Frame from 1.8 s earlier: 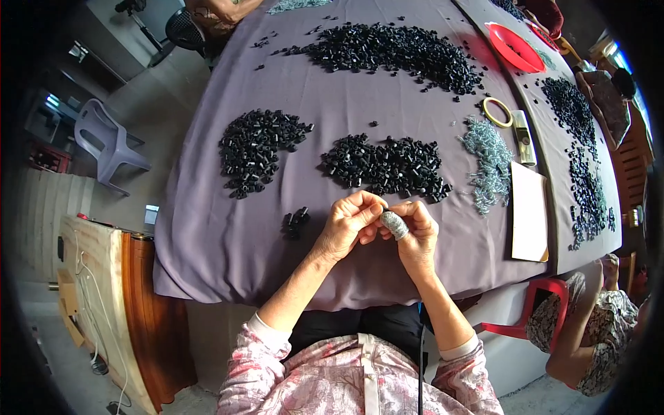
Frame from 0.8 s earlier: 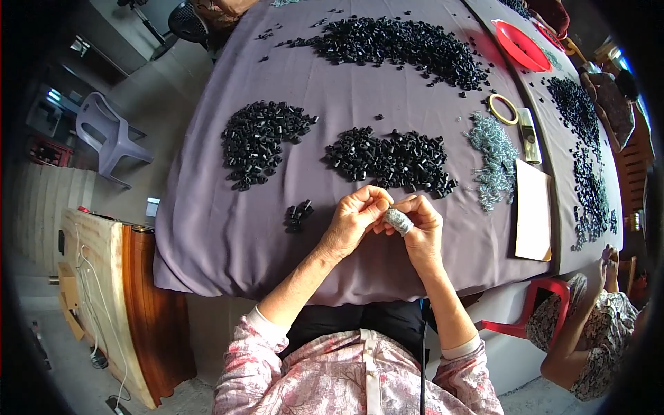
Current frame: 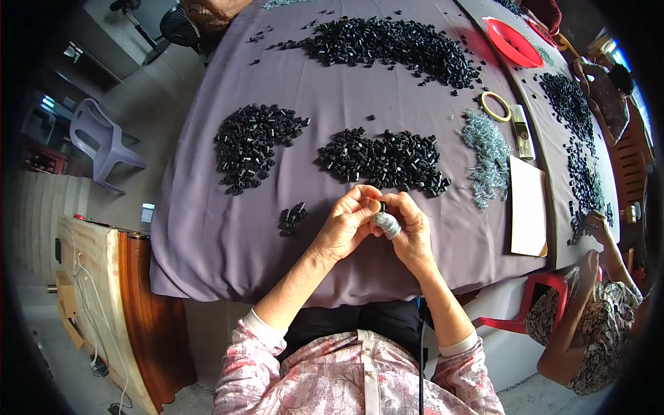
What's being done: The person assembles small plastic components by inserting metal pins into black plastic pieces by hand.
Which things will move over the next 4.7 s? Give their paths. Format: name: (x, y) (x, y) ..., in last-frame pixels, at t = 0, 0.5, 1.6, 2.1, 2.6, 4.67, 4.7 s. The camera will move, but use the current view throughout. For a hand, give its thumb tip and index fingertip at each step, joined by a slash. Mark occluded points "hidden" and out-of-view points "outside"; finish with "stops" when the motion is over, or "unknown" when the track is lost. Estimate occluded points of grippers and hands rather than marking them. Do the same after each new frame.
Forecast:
small black plastic clip: (382, 206) (379, 210) (286, 211) (299, 213) hidden hidden hidden
left hand: (376, 200)/(378, 194) (375, 202)/(380, 201) (287, 209)/(285, 207) (305, 214)/(301, 207) (322, 196)/(321, 193) (379, 203)/(381, 199) (379, 204)/(381, 200)
right hand: (376, 217)/(377, 203) (377, 220)/(377, 210) (401, 203)/(398, 195) (399, 215)/(396, 206) (396, 217)/(393, 208) (392, 211)/(393, 204) (391, 211)/(393, 204)

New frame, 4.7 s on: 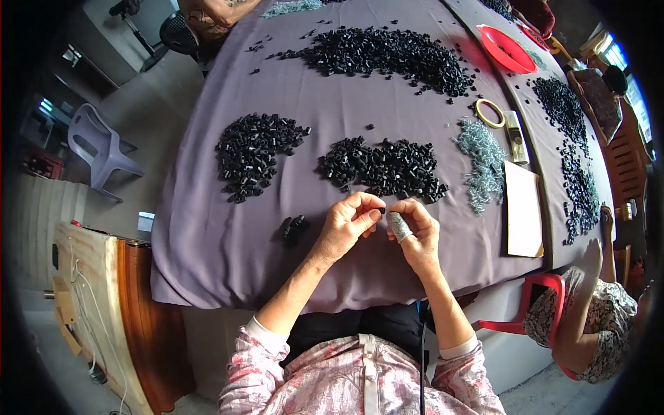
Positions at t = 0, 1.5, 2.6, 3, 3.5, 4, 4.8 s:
small black plastic clip: (382, 211) (360, 196) (371, 206) (380, 210) (382, 212) (383, 217) (382, 219)
left hand: (379, 210)/(381, 206) (354, 191)/(360, 191) (363, 202)/(368, 199) (375, 209)/(380, 205) (377, 209)/(380, 208) (380, 212)/(383, 212) (381, 216)/(382, 213)
right hand: (391, 218)/(392, 210) (376, 218)/(379, 208) (384, 213)/(381, 205) (392, 212)/(390, 209) (391, 216)/(390, 214) (388, 218)/(390, 218) (381, 226)/(388, 221)

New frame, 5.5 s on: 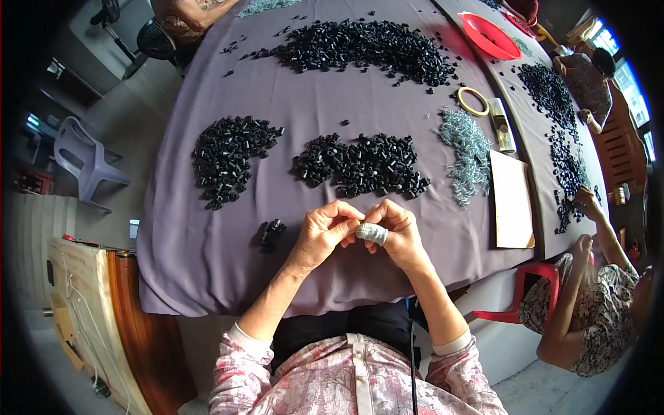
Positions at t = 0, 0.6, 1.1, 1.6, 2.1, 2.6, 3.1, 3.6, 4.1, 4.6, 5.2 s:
small bunch of assembled black plastic clips: (271, 233) (271, 233) (271, 233) (271, 233) (271, 233) (271, 233) (271, 233) (271, 233) hidden hidden (268, 250)
left hand: (358, 219)/(360, 221) (360, 224)/(359, 227) (360, 222)/(351, 207) (359, 222)/(356, 212) (359, 220)/(362, 212) (364, 225)/(368, 221) (366, 228)/(370, 223) (358, 232)/(360, 228) (285, 223)/(278, 216) (286, 228)/(276, 233) (294, 239)/(283, 241)
right hand: (363, 226)/(372, 226) (359, 228)/(372, 229) (355, 237)/(354, 216) (356, 232)/(356, 223) (357, 230)/(358, 215) (434, 209)/(434, 198) (453, 171)/(452, 165) (438, 183)/(437, 178) (435, 205)/(431, 190) stops

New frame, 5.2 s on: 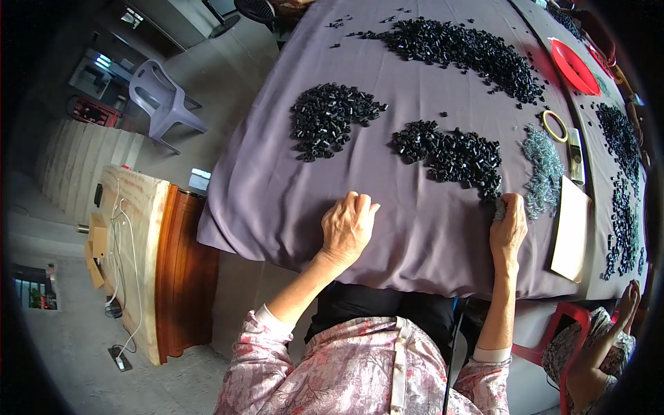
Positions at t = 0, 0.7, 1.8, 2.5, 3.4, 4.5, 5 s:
small bunch of assembled black plastic clips: (348, 213) (350, 227) (276, 269) hidden hidden hidden hidden
small black plastic clip: hidden hidden hidden hidden (408, 160) (433, 195) (433, 202)
left hand: (375, 209)/(365, 207) (373, 216)/(367, 218) (279, 252)/(281, 251) (286, 256)/(282, 249) (411, 167)/(407, 156) (429, 191)/(434, 190) (429, 197)/(437, 196)
right hand: (506, 214)/(507, 200) (505, 212)/(505, 200) (509, 206)/(510, 198) (506, 212)/(507, 200) (510, 211)/(510, 199) (439, 208)/(442, 197) (439, 209)/(442, 199)

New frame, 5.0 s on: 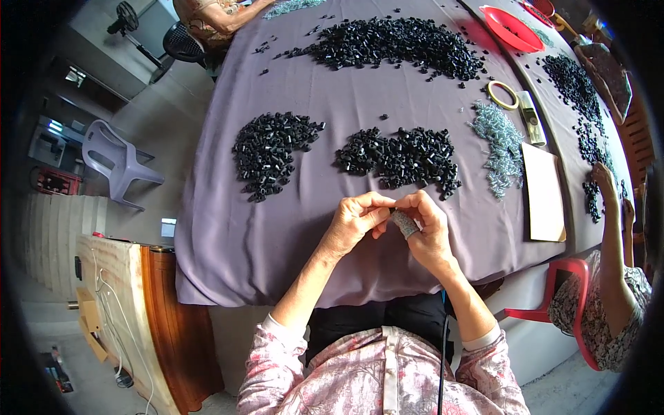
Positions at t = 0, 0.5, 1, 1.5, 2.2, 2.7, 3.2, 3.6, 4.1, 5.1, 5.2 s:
small black plastic clip: (392, 211) (389, 216) (383, 200) (370, 189) (380, 197) (390, 202) (389, 203) (390, 208) (391, 207) (368, 186) (369, 187)
left hand: (386, 207)/(395, 204) (385, 211)/(393, 208) (377, 198)/(383, 194) (363, 187)/(369, 183) (373, 194)/(377, 190) (383, 200)/(386, 198) (382, 200)/(386, 199) (386, 205)/(389, 203) (387, 204)/(390, 203) (360, 184)/(361, 182) (362, 184)/(363, 182)
right hand: (400, 216)/(400, 205) (400, 227)/(405, 213) (435, 203)/(432, 192) (415, 213)/(407, 198) (406, 207)/(400, 195) (400, 207)/(398, 199) (400, 205)/(399, 203) (398, 211)/(399, 209) (399, 208)/(400, 208) (391, 195)/(385, 183) (391, 198)/(386, 187)

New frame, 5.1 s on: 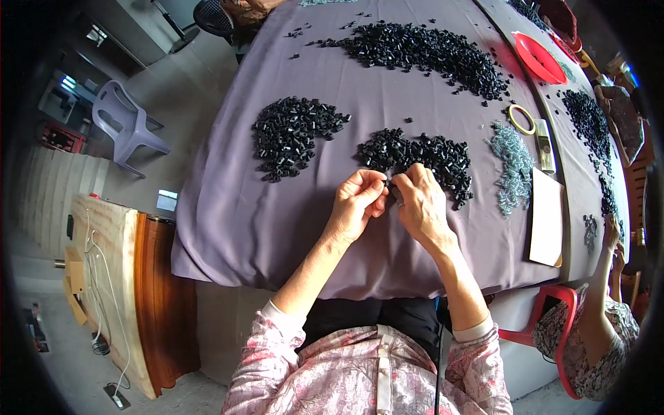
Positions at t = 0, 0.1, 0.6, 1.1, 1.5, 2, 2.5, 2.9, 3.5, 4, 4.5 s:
small black plastic clip: (386, 184) (387, 184) (393, 191) (391, 191) (396, 196) (401, 204) (403, 206) (405, 211) (409, 220) stops
left hand: (378, 180)/(380, 179) (380, 180)/(381, 179) (387, 188)/(389, 185) (385, 190)/(388, 186) (390, 193)/(393, 191) (397, 201)/(398, 199) (398, 202)/(402, 201) (401, 207)/(403, 206) (405, 219)/(405, 217) (408, 222)/(407, 221) (409, 222)/(405, 224)
right hand: (405, 196)/(401, 184) (404, 199)/(402, 187) (398, 219)/(399, 208) (397, 222)/(398, 212) (409, 215)/(409, 202) (408, 210)/(410, 204) (409, 211)/(409, 206) (412, 213)/(414, 210) (412, 223)/(418, 222) stops

